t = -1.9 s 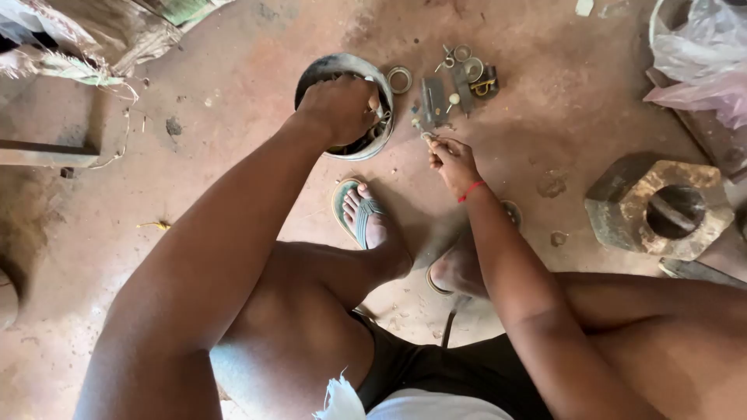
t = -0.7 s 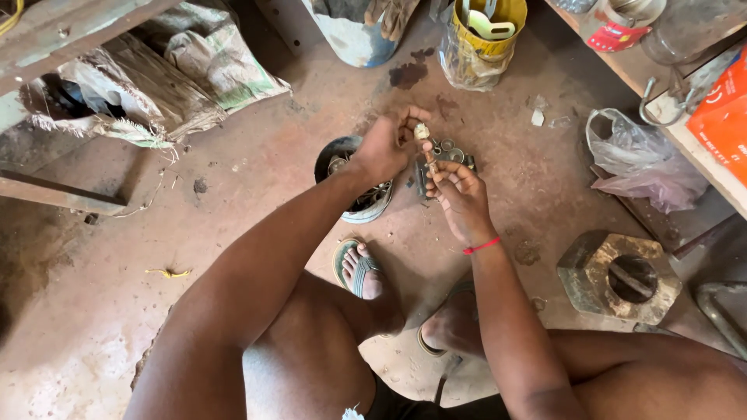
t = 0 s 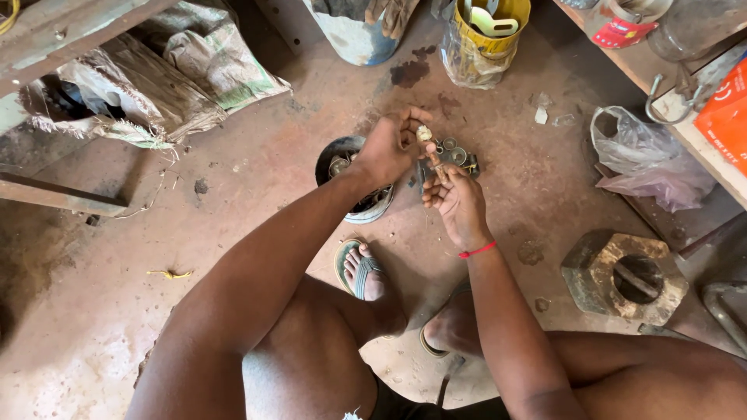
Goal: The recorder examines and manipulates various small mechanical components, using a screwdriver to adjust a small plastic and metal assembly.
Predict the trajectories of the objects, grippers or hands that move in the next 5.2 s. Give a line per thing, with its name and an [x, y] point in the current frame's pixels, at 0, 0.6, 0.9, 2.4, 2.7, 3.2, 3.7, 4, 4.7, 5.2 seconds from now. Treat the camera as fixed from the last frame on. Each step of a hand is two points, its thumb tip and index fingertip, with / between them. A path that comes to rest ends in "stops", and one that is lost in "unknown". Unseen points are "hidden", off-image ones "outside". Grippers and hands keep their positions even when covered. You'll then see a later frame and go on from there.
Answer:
small white plastic and metal fitting: [427, 141] [431, 144] [431, 145] [399, 138] [379, 162] [376, 158] stops
left hand: [430, 149]/[432, 121] [436, 151]/[434, 124] [438, 151]/[435, 124] [402, 150]/[404, 130] [380, 156]/[375, 126] [385, 177]/[386, 169] [401, 182]/[395, 174] [400, 181]/[394, 175] [398, 170]/[395, 162] [381, 162]/[378, 156]
right hand: [454, 169]/[436, 173] [452, 171]/[438, 171] [456, 171]/[434, 173] [456, 171]/[441, 173] [464, 171]/[453, 172] [489, 171]/[484, 169] [438, 204]/[439, 197] [434, 191]/[436, 186] [421, 187]/[419, 187] [417, 183]/[416, 182]

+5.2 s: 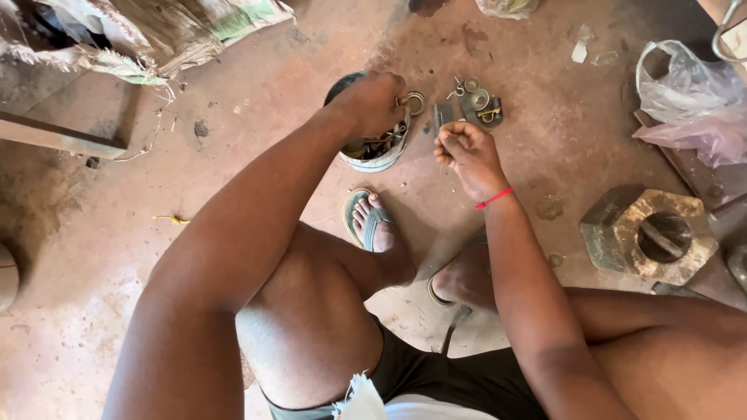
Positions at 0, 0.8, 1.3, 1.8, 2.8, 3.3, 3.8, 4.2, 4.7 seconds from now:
small dark screw: [442, 154] [442, 154] [442, 154] [444, 149] [434, 134] [408, 116] hidden hidden hidden
left hand: [403, 111]/[400, 104] [386, 119]/[384, 109] [417, 132]/[411, 116] [419, 134]/[415, 125] [425, 144]/[422, 129] [398, 123]/[407, 111] [426, 133]/[426, 123] [401, 124]/[402, 115] [416, 126]/[416, 121]
right hand: [443, 135]/[441, 133] [466, 128]/[469, 122] [458, 156]/[456, 149] [447, 142]/[444, 146] [445, 137]/[447, 134] [442, 129]/[440, 122] [430, 134]/[431, 123] [469, 125]/[469, 119] [455, 156]/[454, 154]

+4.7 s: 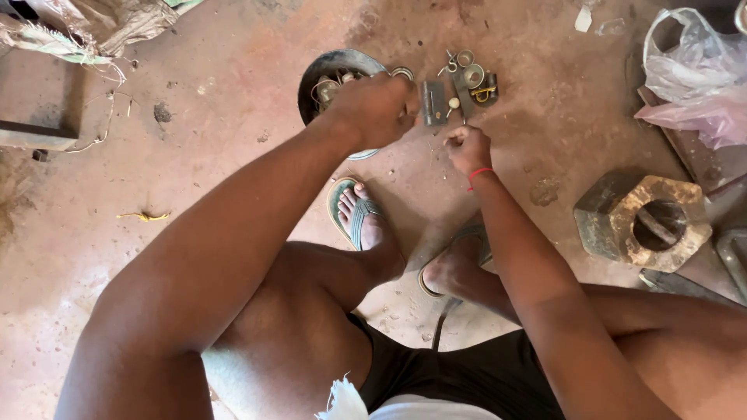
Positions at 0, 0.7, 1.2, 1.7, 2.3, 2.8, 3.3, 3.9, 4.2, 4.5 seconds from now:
metal pin with round white knob: [454, 104] [454, 104] [454, 104] [454, 104] [460, 121] [465, 134] [465, 136] [465, 158] [446, 114] [435, 106]
left hand: [408, 121]/[406, 114] [404, 105]/[399, 91] [395, 125]/[400, 119] [396, 120]/[401, 108] [407, 128]/[408, 113] [405, 128]/[403, 117] [404, 132]/[400, 122] [398, 122]/[398, 116] [397, 118]/[400, 114] [416, 123]/[418, 105]
right hand: [449, 139]/[448, 137] [444, 133]/[446, 127] [439, 121]/[448, 106] [502, 101]/[504, 98] [451, 107]/[457, 98] [477, 153]/[484, 141] [466, 155]/[470, 127] [464, 162]/[463, 148] [452, 119]/[451, 109] [440, 113]/[437, 98]

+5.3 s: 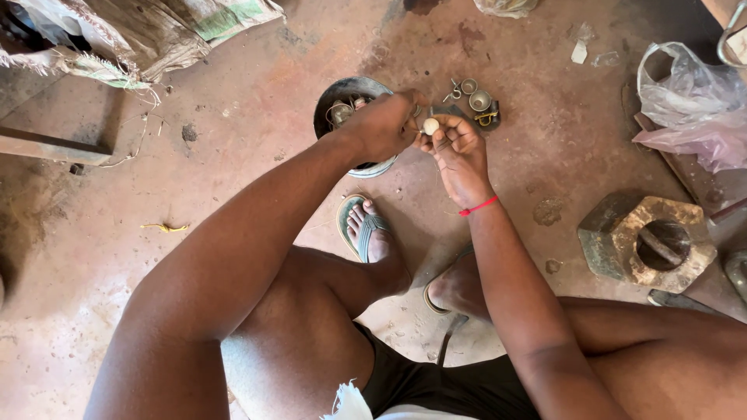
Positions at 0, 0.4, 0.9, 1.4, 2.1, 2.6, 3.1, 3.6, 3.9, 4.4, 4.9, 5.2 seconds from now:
metal pin with round white knob: [431, 126] [433, 128] [423, 125] [391, 140] hidden hidden hidden hidden hidden hidden [385, 142] [385, 142]
large steel ring: [409, 105] [409, 105] [409, 105] [409, 105] [409, 105] [409, 105] [409, 105] [413, 102] [438, 105] [437, 115] [386, 143] [362, 156]
left hand: [410, 128]/[422, 103] [413, 132]/[426, 104] [407, 132]/[419, 113] [389, 128]/[393, 111] [400, 136]/[394, 124] [390, 132]/[387, 121] [393, 133]/[386, 118] [397, 133]/[390, 120] [396, 128]/[393, 115] [426, 112]/[429, 103] [374, 123]/[371, 111] [374, 123]/[373, 119]
right hand: [436, 131]/[432, 120] [437, 133]/[436, 123] [443, 128]/[442, 115] [500, 121]/[504, 115] [447, 160]/[449, 156] [426, 127]/[431, 116] [438, 141]/[436, 133] [421, 122]/[419, 118] [442, 124]/[439, 124] [446, 133]/[438, 128] [471, 129]/[466, 117] [494, 130]/[494, 120]

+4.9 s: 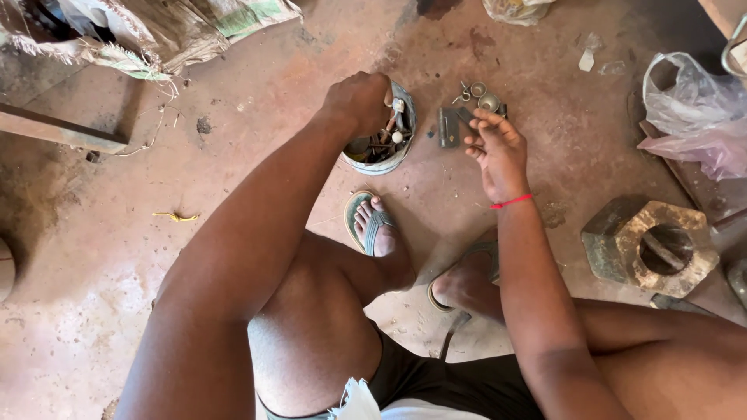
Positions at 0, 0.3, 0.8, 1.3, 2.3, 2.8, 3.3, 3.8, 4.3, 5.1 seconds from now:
large steel ring: [399, 136] [375, 149] [375, 149] [375, 149] [375, 149] [375, 149] hidden hidden hidden hidden
steel butt hinge: [449, 127] [449, 127] [449, 127] [446, 115] [444, 168] [429, 167] [450, 159] [485, 144] [499, 118] [517, 118]
left hand: [389, 115]/[386, 105] [388, 116]/[388, 112] [408, 123]/[405, 119] [414, 125]/[409, 118] [390, 130]/[379, 116] [399, 131]/[392, 119] [412, 137]/[404, 119] [476, 145]/[484, 134] [484, 125]/[482, 105] [503, 127]/[503, 113]
right hand: [482, 125]/[477, 114] [504, 128]/[505, 118] [468, 142]/[467, 134] [438, 131]/[461, 105] [456, 174]/[457, 171] [422, 174]/[439, 140] [466, 154]/[463, 136] [515, 132]/[506, 83] [521, 131]/[509, 111] [521, 129]/[520, 121]

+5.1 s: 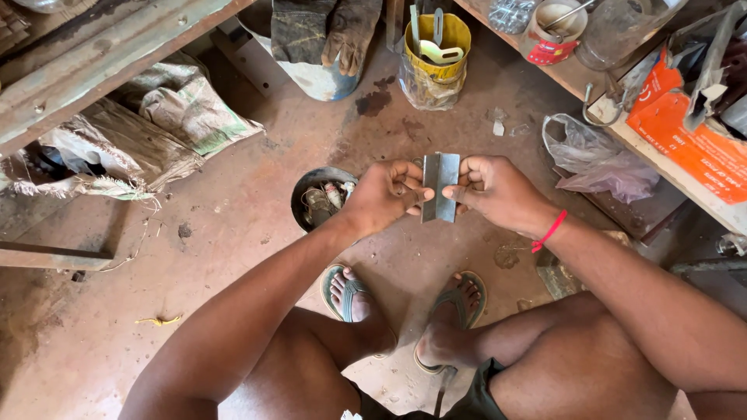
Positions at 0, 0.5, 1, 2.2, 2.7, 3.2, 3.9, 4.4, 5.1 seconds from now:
steel butt hinge: [439, 187] [443, 186] [429, 190] [435, 182] [436, 191] [437, 193] [438, 196] [438, 196] [431, 202]
left hand: [431, 195]/[429, 185] [435, 203]/[423, 161] [447, 220]/[443, 191] [446, 221]/[433, 181] [435, 218]/[441, 184] [429, 221]/[436, 187] [425, 224]/[437, 192] [428, 223]/[437, 188] [421, 212]/[422, 200]
right hand: [445, 194]/[444, 188] [450, 191]/[445, 183] [444, 195]/[431, 181] [438, 198]/[444, 181] [452, 192]/[443, 180] [455, 191]/[444, 182] [458, 192]/[446, 183] [458, 194]/[450, 185] [458, 195]/[454, 191]

